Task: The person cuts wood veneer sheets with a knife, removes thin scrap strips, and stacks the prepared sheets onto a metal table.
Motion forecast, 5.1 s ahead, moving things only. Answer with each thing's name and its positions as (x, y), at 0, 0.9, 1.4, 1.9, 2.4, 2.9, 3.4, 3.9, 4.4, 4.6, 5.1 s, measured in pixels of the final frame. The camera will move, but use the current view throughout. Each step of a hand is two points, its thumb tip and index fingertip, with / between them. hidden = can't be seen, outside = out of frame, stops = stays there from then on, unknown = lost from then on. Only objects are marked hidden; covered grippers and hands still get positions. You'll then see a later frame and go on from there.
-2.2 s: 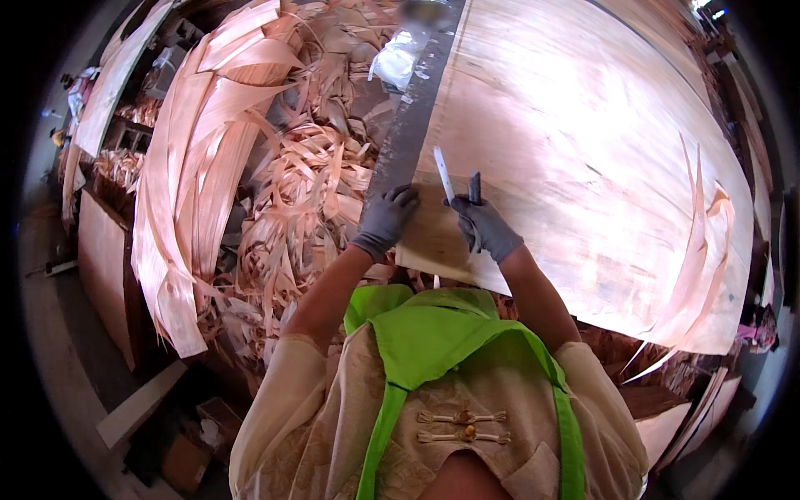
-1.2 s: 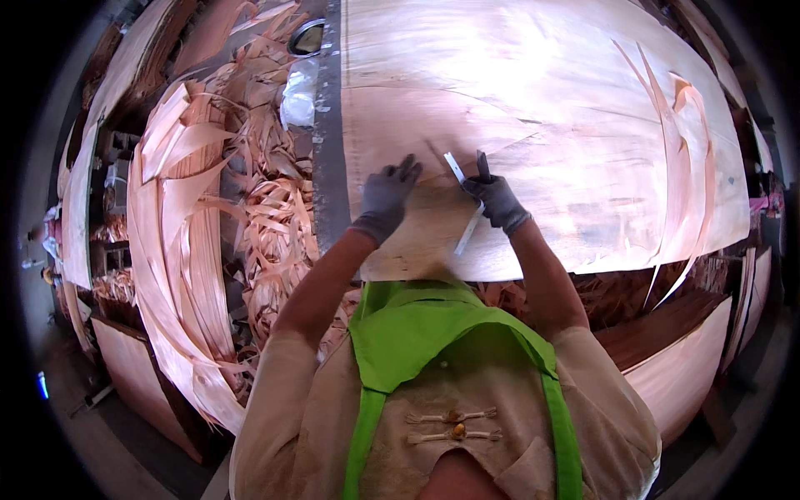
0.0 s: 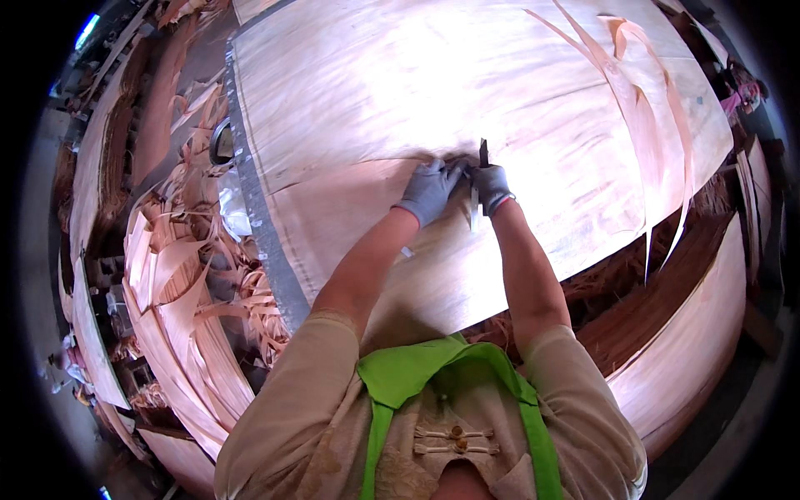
dark utility knife: (484, 155) (358, 196) (316, 177) (374, 145) (393, 169) (452, 196) (606, 368) (636, 351) (677, 258) (678, 235) (693, 212)
white tape strip: (474, 203) (332, 217) (291, 200) (351, 172) (393, 246) (393, 246) (393, 246) (393, 246) (393, 246) (393, 246) hidden
long curled veneer strip: (675, 102) (675, 102) (675, 102) (675, 102) (675, 102) (675, 102) (675, 102) (675, 102) (675, 102) (713, 134) (701, 135)
forked veneer scrap with knot: (636, 122) (636, 122) (636, 122) (636, 122) (636, 122) (636, 122) (636, 122) (636, 122) (627, 122) (610, 111) (611, 43)
left hand: (445, 181)/(459, 165) (306, 214)/(306, 200) (292, 208)/(295, 189) (345, 177)/(352, 164) (342, 183)/(354, 166) (318, 190)/(332, 163) (543, 235)/(550, 213) (626, 221)/(641, 205) (638, 138)/(653, 129) (631, 126)/(640, 121) (637, 47)/(639, 30)
right hand: (463, 163)/(466, 173) (342, 214)/(349, 222) (303, 198)/(315, 172) (361, 157)/(365, 165) (380, 184)/(385, 188) (450, 215)/(459, 209) (601, 366)/(596, 366) (628, 351)/(625, 352) (674, 258)/(673, 259) (673, 234)/(674, 238) (692, 213)/(690, 212)

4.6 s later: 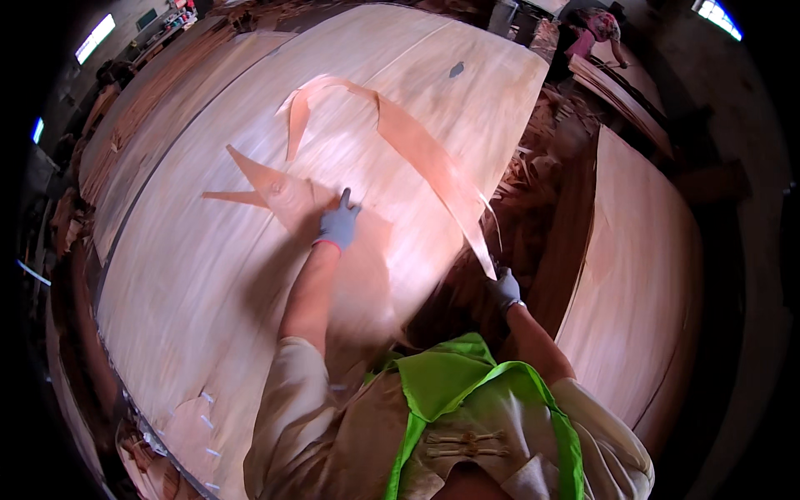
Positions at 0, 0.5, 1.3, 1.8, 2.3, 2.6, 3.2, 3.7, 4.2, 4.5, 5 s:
dark utility knife: (498, 269) (513, 218) (565, 88) (513, 56) (477, 53) (482, 51) (471, 44) (472, 49) (515, 28) (478, 38) (434, 94)
long curled veneer strip: (415, 144) (419, 156) (460, 127) (432, 119) (434, 107) (436, 101) (425, 98) (438, 104) (446, 89) (439, 97) (430, 90)
forked veneer scrap with knot: (325, 219) (285, 147) (296, 141) stops
left hand: (344, 221)/(355, 202) (293, 134)/(283, 112) (425, 107)/(422, 102) (419, 101)/(413, 100) (457, 93)/(440, 86) (466, 88)/(452, 80) (435, 92)/(428, 82) (455, 96)/(444, 88) (448, 89)/(438, 84) (435, 99)/(429, 97) (439, 97)/(427, 95)
right hand: (485, 277)/(498, 272) (511, 222)/(509, 221) (572, 90)/(570, 89) (518, 57)/(517, 58) (483, 53)/(482, 55) (489, 51)/(489, 53) (476, 48)/(478, 49) (478, 52)/(478, 52) (513, 28)/(510, 28) (486, 42)/(476, 41) (440, 89)/(439, 90)

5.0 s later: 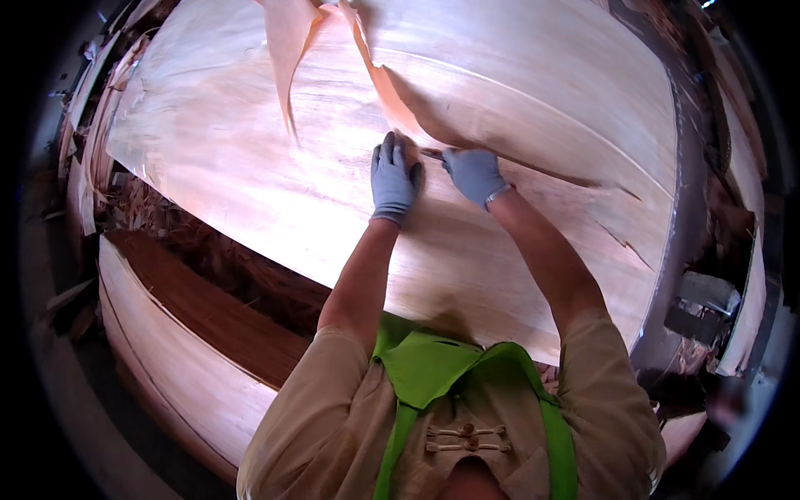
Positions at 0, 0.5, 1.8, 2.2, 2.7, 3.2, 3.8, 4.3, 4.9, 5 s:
dark utility knife: (432, 154) (480, 159) (423, 152) (433, 175) (542, 223) (608, 217) (637, 175) (585, 173) (511, 175) (511, 172)
long curled veneer strip: (456, 150) (462, 157) (471, 172) (478, 166) (484, 165) (499, 141) (492, 78) (641, 340) hidden hidden
left hand: (416, 163)/(403, 139) (416, 164)/(409, 147) (421, 168)/(407, 140) (431, 180)/(423, 153) (427, 185)/(434, 161) (430, 183)/(435, 161) (430, 183)/(436, 161) (434, 185)/(437, 161) (427, 178)/(432, 155) (429, 185)/(434, 159)
right hand: (447, 161)/(451, 162) (492, 164)/(500, 162) (431, 167)/(435, 161) (449, 189)/(447, 182) (553, 228)/(540, 222) (609, 229)/(615, 217) (636, 194)/(638, 198) (601, 410)/(601, 408) (516, 191)/(518, 190) (512, 189)/(515, 189)

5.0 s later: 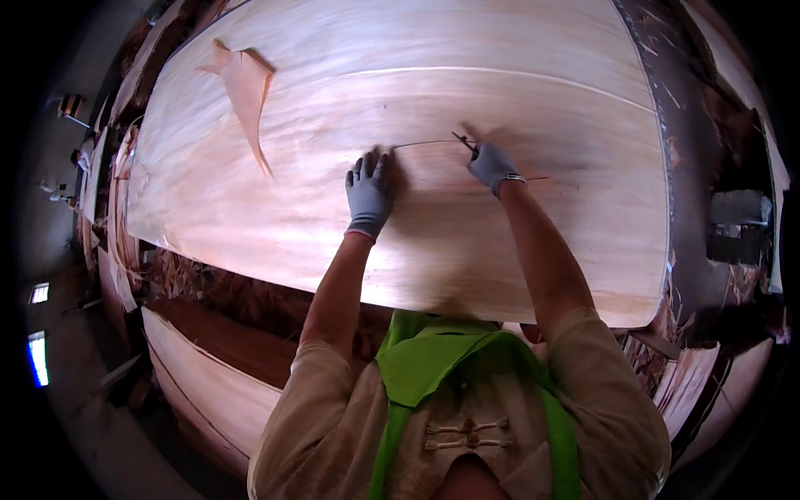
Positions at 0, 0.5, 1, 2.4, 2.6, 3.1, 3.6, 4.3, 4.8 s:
dark utility knife: (466, 142) (471, 137) (481, 138) (580, 356) (588, 419) (625, 371) (660, 266) (710, 365) (587, 264)
leaf-shaped veneer patch: (444, 166) (436, 164) (422, 166) (457, 160) stops
white tape strip: hidden hidden hidden (665, 272) (665, 272) (665, 272) (667, 255) (695, 342) (558, 257)
left hand: (391, 181)/(387, 157) (389, 179)/(389, 176) (351, 180)/(349, 169) (396, 238)/(376, 215) (587, 255)/(599, 239) (629, 271)/(643, 252) (634, 280)/(647, 260) (644, 285)/(653, 262) (514, 181)/(526, 176)
right hand: (472, 158)/(477, 157) (475, 160)/(480, 157) (480, 159)/(488, 157) (579, 359)/(578, 354) (590, 417)/(590, 415) (622, 374)/(628, 367) (660, 271)/(660, 264) (690, 358)/(690, 358) (562, 270)/(555, 270)

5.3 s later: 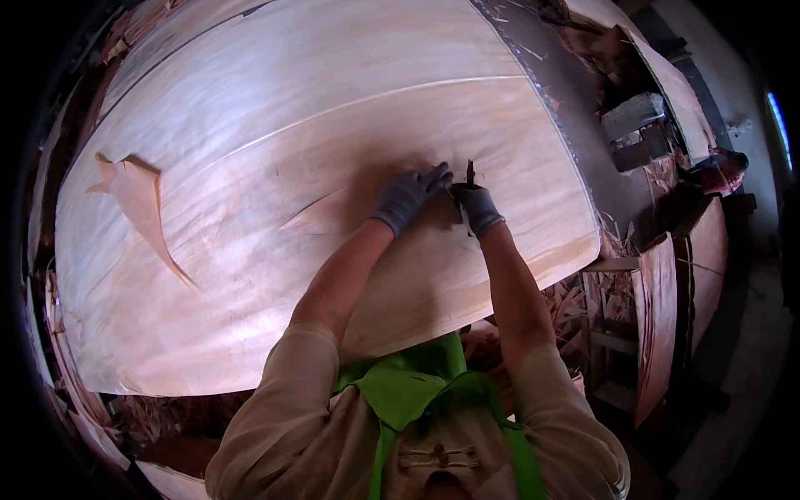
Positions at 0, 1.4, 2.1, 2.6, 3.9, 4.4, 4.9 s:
dark utility knife: (470, 175) (325, 213) (321, 278) (393, 175) (401, 214) (427, 289) (443, 336)
white tape strip: (464, 212) (295, 217) (303, 288) (378, 200) (377, 231) (254, 401) (235, 413)
large pale veneer sheet: (319, 175) (319, 175) (319, 175) (319, 175) (319, 175) (319, 175) (209, 245)
left hand: (425, 188)/(436, 178) (291, 238)/(294, 223) (303, 240)/(300, 218) (352, 199)/(365, 186) (384, 238)/(394, 224) (256, 377)/(236, 373) (208, 388)/(206, 384)
right hand: (451, 183)/(448, 185) (309, 230)/(308, 236) (307, 291)/(306, 297) (376, 187)/(376, 192) (385, 240)/(381, 234) (442, 317)/(439, 315) (443, 325)/(440, 326)

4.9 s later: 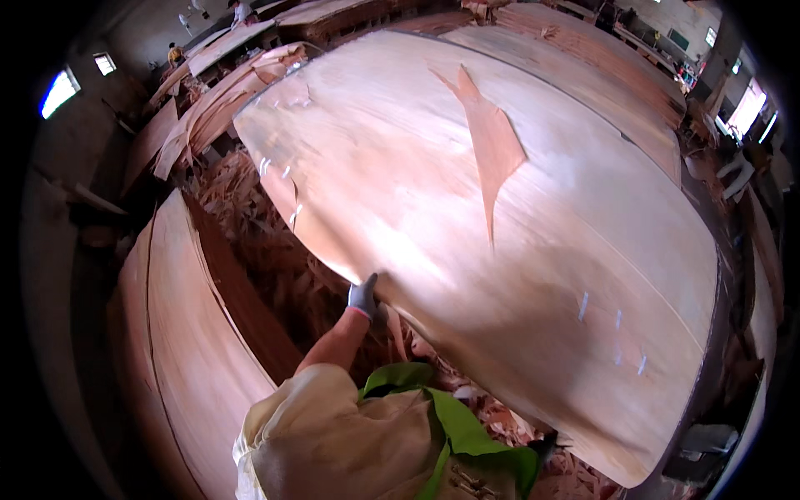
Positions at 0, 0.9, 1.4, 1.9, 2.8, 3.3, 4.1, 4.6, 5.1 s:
dark utility knife: (550, 440) (565, 433) (573, 429) (562, 432) (593, 360) (600, 374) (618, 323) (576, 266) (629, 278)
forked veneer scrap with knot: (492, 142) (492, 142) (427, 219) (410, 214) (370, 221) (457, 213) (491, 253) (476, 254) (517, 250)
leaf-shaped veneer patch: (610, 335) (610, 335) (541, 432) hidden hidden hidden hidden hidden hidden
white tape strip: (359, 311) (288, 358) hidden hidden hidden hidden hidden (490, 207) (532, 184)
large pale veneer sheet: (500, 219) (464, 272) (489, 275) (496, 242) (529, 267) (540, 259) stops
left hand: (374, 273)/(371, 268) (302, 352)/(287, 359) (391, 256)/(400, 260) (395, 292)/(391, 294) (353, 277)/(354, 274) (499, 226)/(500, 236) (571, 279)/(573, 278) (502, 217)/(500, 213) (551, 190)/(552, 173)
right hand: (561, 433)/(555, 433) (533, 473)/(520, 473) (560, 423)/(564, 421) (558, 419)/(548, 422) (594, 367)/(601, 366) (606, 384)/(604, 383) (612, 324)/(620, 318) (583, 273)/(586, 265) (630, 283)/(632, 284)

